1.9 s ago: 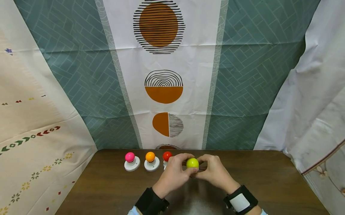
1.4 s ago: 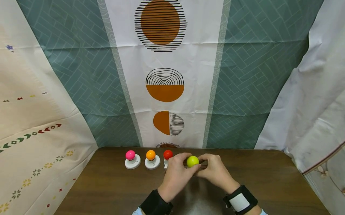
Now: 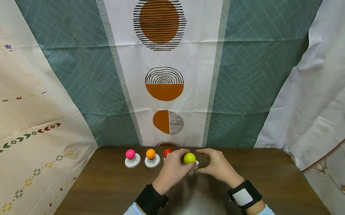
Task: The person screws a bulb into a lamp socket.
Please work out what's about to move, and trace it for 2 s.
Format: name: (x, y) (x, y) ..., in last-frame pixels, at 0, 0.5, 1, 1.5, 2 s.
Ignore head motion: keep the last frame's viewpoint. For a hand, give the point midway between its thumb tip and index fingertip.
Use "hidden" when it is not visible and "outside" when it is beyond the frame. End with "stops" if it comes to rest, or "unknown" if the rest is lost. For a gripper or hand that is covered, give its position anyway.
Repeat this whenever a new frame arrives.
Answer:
yellow-green bulb: (190, 159) (192, 164) (191, 166) (190, 156) (190, 150)
white lamp socket: (193, 169) (195, 172) (194, 173) (190, 163) (189, 156)
left hand: (192, 158) (194, 165) (194, 167) (180, 151) (173, 161)
right hand: (193, 162) (190, 171) (188, 173) (188, 163) (187, 157)

